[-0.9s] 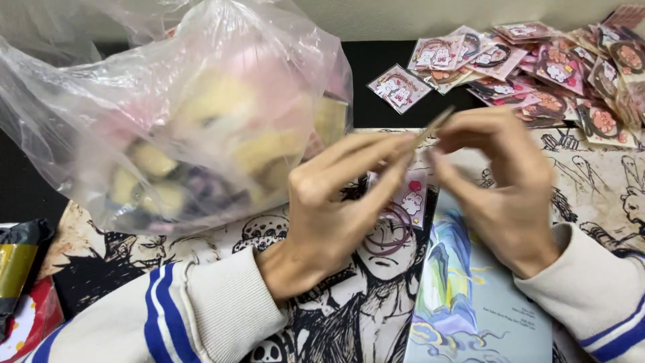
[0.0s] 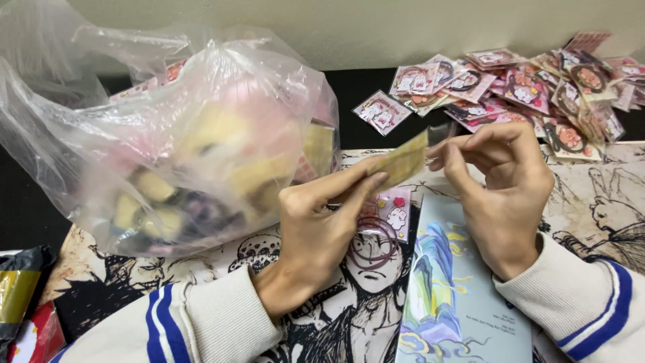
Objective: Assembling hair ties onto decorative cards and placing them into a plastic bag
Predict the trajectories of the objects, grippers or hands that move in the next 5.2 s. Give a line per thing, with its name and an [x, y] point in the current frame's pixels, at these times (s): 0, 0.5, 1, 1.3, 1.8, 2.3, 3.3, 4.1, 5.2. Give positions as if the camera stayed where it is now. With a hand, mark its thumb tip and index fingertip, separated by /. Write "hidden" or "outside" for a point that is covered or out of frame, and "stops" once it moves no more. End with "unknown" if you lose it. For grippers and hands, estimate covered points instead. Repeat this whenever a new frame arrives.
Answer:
yellow gingham flower card in clear sleeve: [400, 161] [397, 169] [396, 167] [395, 169] [395, 154] [389, 182] [380, 225] stops
pink gingham cartoon card in clear sleeve: [382, 112] [382, 112] [382, 112] [382, 112] [382, 112] [382, 112] [389, 164] [413, 164] [406, 157]
brown hair tie: hidden hidden [464, 158] [420, 203] stops
left hand: [381, 184]/[374, 157] [375, 180]/[372, 154] [379, 184]/[355, 130] [381, 184]/[358, 127] [375, 176]/[363, 130] [439, 216]/[408, 223] [377, 186]/[376, 143] [410, 205]/[409, 177] [376, 178]/[373, 150]
right hand: [444, 150]/[472, 146] [419, 167]/[413, 164] [491, 126]/[479, 132] [430, 161]/[414, 162] [428, 166]/[410, 148] [412, 141]/[404, 121] [407, 177]/[410, 150] [421, 172]/[422, 155] [448, 148]/[459, 143]

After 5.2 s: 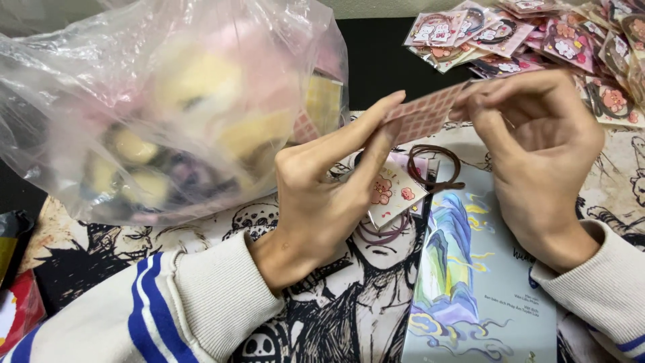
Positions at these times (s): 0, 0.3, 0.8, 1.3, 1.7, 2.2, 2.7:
pink gingham cartoon card in clear sleeve: [423, 114] [416, 117] [412, 118] [410, 110] [410, 122] [414, 119] [441, 154]
pink hair tie: hidden hidden hidden [500, 98] [450, 122] hidden hidden
left hand: [390, 134]/[389, 98] [387, 136]/[388, 99] [385, 132]/[387, 91] [386, 126]/[380, 76] [394, 127]/[377, 60] [391, 134]/[378, 66] [422, 207]/[455, 172]
right hand: [476, 101]/[491, 94] [461, 112]/[448, 101] [431, 139]/[421, 119] [518, 71]/[509, 91] [456, 116]/[438, 111] [444, 129]/[437, 118] [498, 59]/[491, 53]

